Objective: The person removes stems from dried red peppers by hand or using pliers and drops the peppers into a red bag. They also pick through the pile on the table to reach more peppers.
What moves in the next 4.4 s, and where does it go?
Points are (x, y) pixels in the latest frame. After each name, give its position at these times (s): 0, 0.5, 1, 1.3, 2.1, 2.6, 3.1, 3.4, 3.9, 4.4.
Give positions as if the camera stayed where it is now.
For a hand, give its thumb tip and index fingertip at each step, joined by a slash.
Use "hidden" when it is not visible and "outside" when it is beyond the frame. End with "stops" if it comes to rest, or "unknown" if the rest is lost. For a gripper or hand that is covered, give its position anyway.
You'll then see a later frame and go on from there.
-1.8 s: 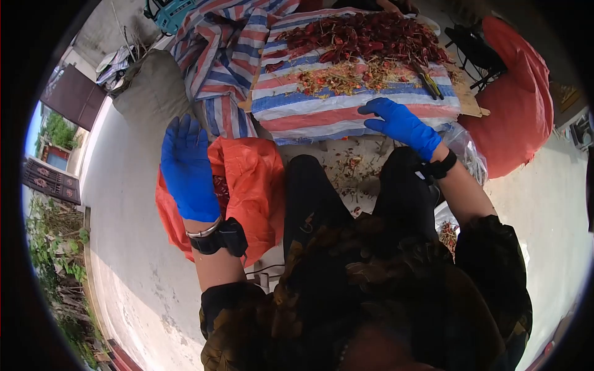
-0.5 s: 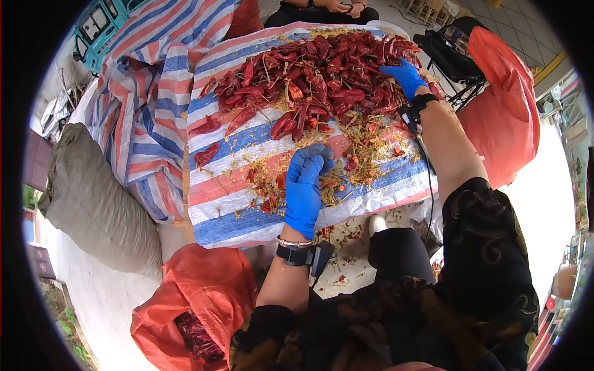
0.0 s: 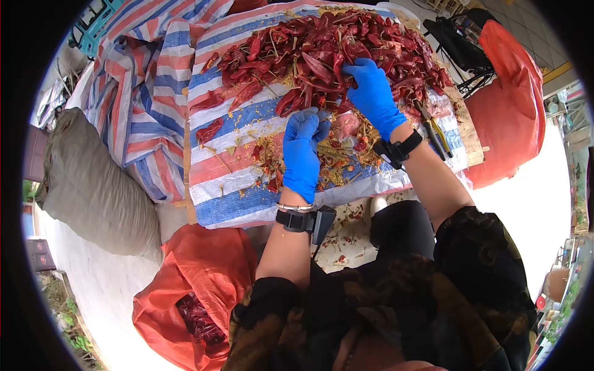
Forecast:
dried red pepper: hidden hidden (343, 115) (325, 124) (348, 135) (355, 130) (360, 146) (356, 147) (361, 144) (373, 143)
left hand: (312, 119)/(314, 112) (307, 122)/(303, 116) (338, 126)/(325, 109) (337, 131)/(327, 112) (349, 141)/(342, 130) (357, 135)/(354, 137) (360, 143)/(363, 148) (369, 144)/(359, 137) (362, 144)/(361, 145) (367, 142)/(373, 153)
right hand: (351, 91)/(347, 69) (354, 93)/(353, 74) (357, 123)/(359, 110) (344, 144)/(345, 125) (362, 123)/(365, 129) (368, 125)/(368, 125) (370, 128)/(361, 127) (367, 127)/(367, 133) (372, 130)/(365, 130) (383, 128)/(378, 131)

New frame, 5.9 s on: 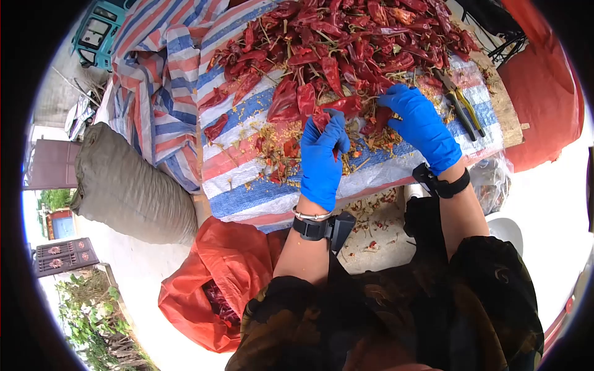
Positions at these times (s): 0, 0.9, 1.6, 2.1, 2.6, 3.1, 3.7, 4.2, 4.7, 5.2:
yellow and black pliers: (457, 98) (457, 98) (457, 98) (457, 98) (457, 98) (457, 98) (457, 98) (460, 102) (509, 85) (420, 113)
dried red pepper: (322, 122) (325, 120) (320, 122) (329, 130) (335, 128) (340, 123) (321, 125) (313, 134) (295, 152) (299, 154)
dried red pepper: (380, 118) (355, 126) (351, 116) (354, 119) (356, 119) (357, 112) hidden hidden hidden (323, 136)
left hand: (336, 120)/(340, 114) (338, 118)/(345, 106) (343, 117)/(338, 102) (356, 129)/(348, 114) (348, 127)/(348, 119) (359, 125)/(365, 119) (332, 120)/(338, 118) (326, 128)/(331, 124) (307, 143)/(317, 132) (315, 142)/(314, 129)
right hand: (392, 117)/(387, 103) (367, 110)/(357, 124) (367, 112)/(360, 121) (378, 108)/(367, 120) (358, 134)/(347, 110) (365, 118)/(359, 107) (473, 93)/(479, 83) (473, 112)/(476, 106) (490, 104)/(492, 106) (435, 142)/(402, 125)

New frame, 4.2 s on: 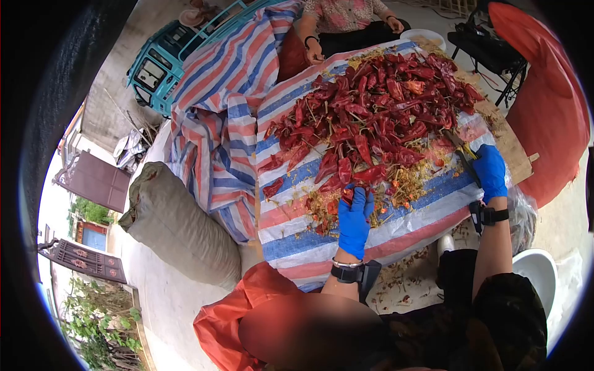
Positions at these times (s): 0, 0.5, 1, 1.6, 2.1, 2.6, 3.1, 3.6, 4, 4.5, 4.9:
yellow and black pliers: (467, 154) (493, 128) (416, 173) (379, 234) (382, 233) (386, 230) (382, 230) (386, 230) (391, 231) (390, 235) (376, 241)
dried red pepper: (348, 195) (335, 207) (337, 208) (334, 209) (337, 212) (340, 216) (337, 212) (326, 208) (326, 213) (306, 213) (318, 216)
dried red pepper: hidden hidden (354, 195) (341, 195) (344, 198) (348, 202) (347, 201) (345, 200) (347, 208) (328, 207) (339, 204)
left hand: (357, 189)/(361, 187) (343, 200)/(351, 193) (348, 199)/(348, 191) (342, 202)/(333, 191) (339, 205)/(340, 195) (345, 209)/(345, 199) (344, 204)/(342, 193) (342, 206)/(341, 195) (338, 206)/(342, 198) (309, 203)/(318, 203) (328, 204)/(333, 198)
right hand: (478, 160)/(480, 154) (479, 150)/(483, 151) (425, 190)/(406, 183) (396, 249)/(381, 257) (402, 239)/(384, 259) (405, 227)/(391, 254) (395, 229)/(396, 251) (401, 226)/(409, 248) (406, 225)/(417, 248) (404, 242)/(414, 262) (392, 244)/(384, 268)

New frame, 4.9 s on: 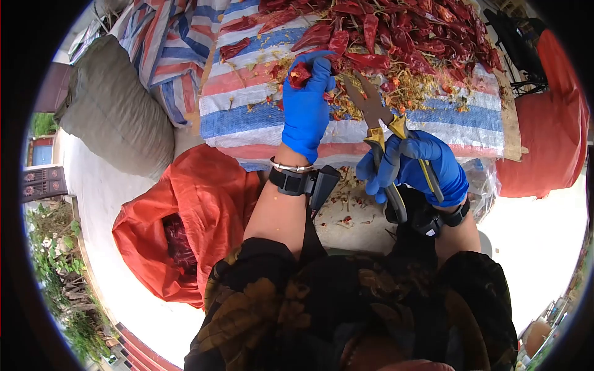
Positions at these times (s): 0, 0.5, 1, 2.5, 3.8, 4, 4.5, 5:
yellow and black pliers: (385, 130) (389, 126) (395, 124) (385, 122) (388, 126) (390, 126) (384, 133) (368, 136)
dried red pepper: (299, 75) (308, 80) (308, 84) (304, 76) (299, 73) (298, 72) (300, 72) (287, 74)
dried red pepper: (335, 67) (344, 68) (344, 72) (344, 76) (336, 73) (336, 72) (337, 76) (323, 73)
left hand: (321, 60)/(328, 58) (334, 66)/(338, 64) (334, 70)/(337, 65) (337, 65)/(340, 55) (325, 66)/(319, 50) (324, 66)/(317, 51) (327, 69)/(319, 58) (309, 67)/(304, 58)
right hand: (413, 141)/(384, 173) (418, 130)/(397, 171) (424, 125)/(413, 169) (404, 130)/(381, 167) (413, 130)/(397, 167) (416, 128)/(406, 168) (398, 138)/(390, 171) (380, 147)/(367, 177)

